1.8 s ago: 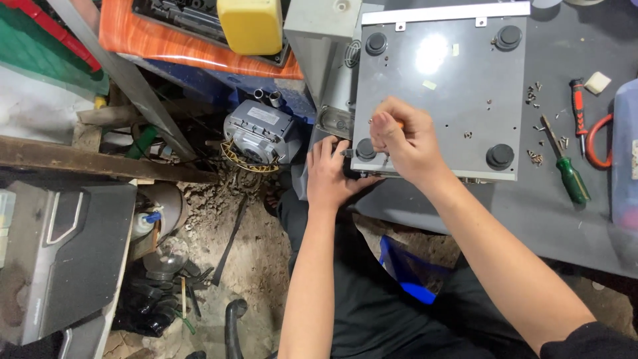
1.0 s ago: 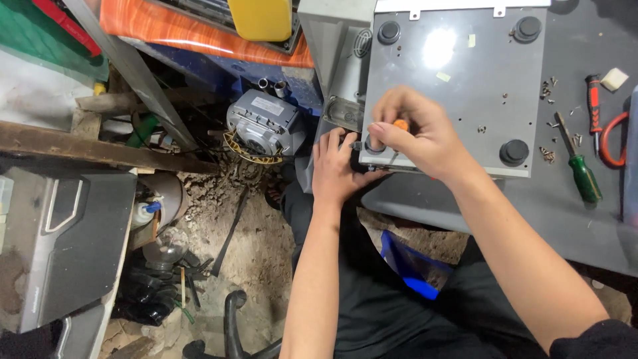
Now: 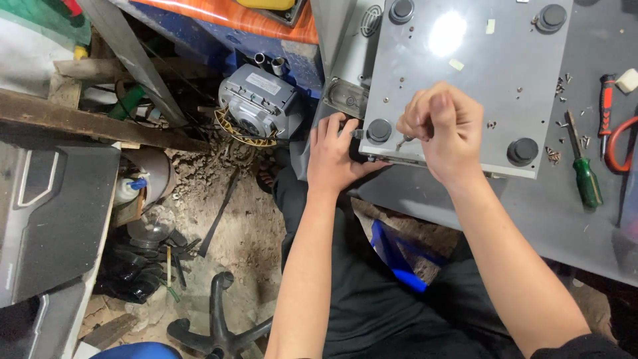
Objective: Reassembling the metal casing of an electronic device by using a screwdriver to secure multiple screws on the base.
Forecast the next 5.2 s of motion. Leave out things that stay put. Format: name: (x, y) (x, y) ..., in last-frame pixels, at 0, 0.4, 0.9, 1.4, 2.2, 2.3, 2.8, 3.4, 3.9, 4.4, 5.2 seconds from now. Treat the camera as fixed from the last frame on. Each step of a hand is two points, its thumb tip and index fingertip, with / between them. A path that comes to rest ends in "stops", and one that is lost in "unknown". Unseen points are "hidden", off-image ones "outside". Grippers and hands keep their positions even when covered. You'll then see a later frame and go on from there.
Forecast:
black screwdriver with orange cap: (423, 130) (429, 133) (436, 126) (408, 150) (426, 134) (420, 128) (418, 131) (426, 136) (422, 127) (413, 118) (416, 129)
right hand: (440, 90)/(419, 123) (402, 132)/(407, 143) (425, 123)/(415, 132) (402, 127)/(394, 161) (423, 107)/(423, 136) (417, 111)/(416, 127) (415, 101)/(421, 139) (415, 102)/(429, 140) (448, 96)/(410, 127) (386, 109)/(390, 133) (414, 96)/(406, 112)

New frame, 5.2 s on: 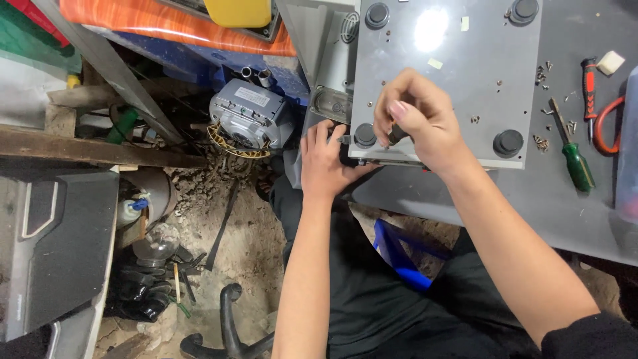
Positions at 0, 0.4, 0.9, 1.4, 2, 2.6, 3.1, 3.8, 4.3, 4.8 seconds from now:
black screwdriver with orange cap: (398, 132) (406, 130) (393, 129) (409, 136) (412, 138) (413, 139) (398, 138) (397, 130) (390, 136) (391, 114)
right hand: (393, 100)/(387, 116) (407, 88)/(408, 136) (387, 92)/(386, 119) (397, 113)/(401, 146) (394, 120)/(409, 136) (407, 102)/(418, 140) (396, 112)/(396, 128) (400, 97)/(390, 120) (378, 108)/(377, 128) (391, 110)/(371, 115)

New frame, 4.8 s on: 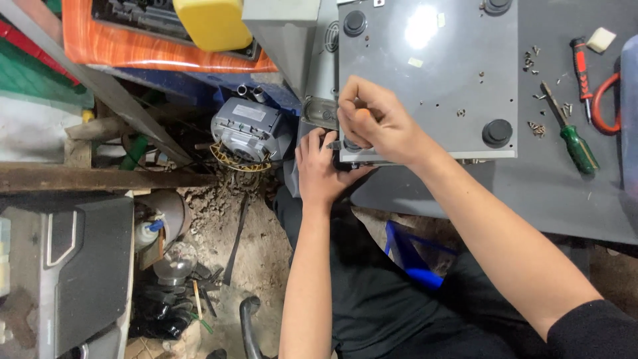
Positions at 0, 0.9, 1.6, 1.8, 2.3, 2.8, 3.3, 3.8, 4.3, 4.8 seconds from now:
black screwdriver with orange cap: (367, 118) (373, 128) (362, 150) (369, 138) (353, 155) (367, 140) (369, 145) (384, 134) (364, 127) (381, 128)
right hand: (363, 113)/(350, 120) (358, 103)/(361, 137) (339, 129)/(354, 164) (353, 124)/(353, 139) (336, 136)/(363, 171) (358, 124)/(350, 140) (355, 124)/(375, 158) (382, 104)/(384, 135) (350, 133)/(361, 150) (355, 107)/(370, 152)

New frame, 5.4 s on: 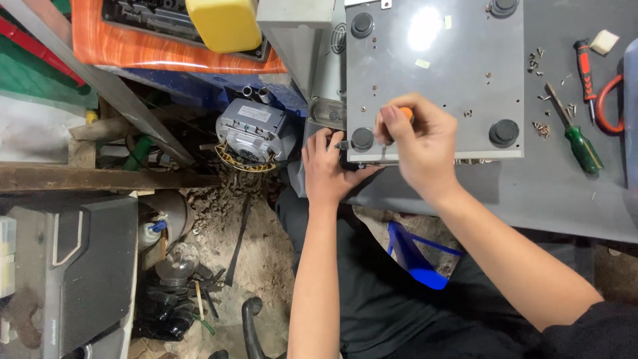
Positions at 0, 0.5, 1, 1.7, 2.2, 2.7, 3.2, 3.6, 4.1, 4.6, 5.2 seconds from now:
black screwdriver with orange cap: (401, 120) (384, 133) (393, 122) (387, 135) (387, 138) (396, 123) (395, 124) (397, 125) (392, 130) (409, 131) (410, 137)
right hand: (384, 106)/(379, 126) (369, 113)/(379, 140) (377, 106)/(384, 120) (375, 103)/(384, 138) (374, 116)/(372, 149) (365, 108)/(396, 142) (377, 105)/(384, 144) (371, 116)/(379, 136) (376, 108)/(391, 147) (407, 100)/(402, 139) (408, 109)/(403, 138)

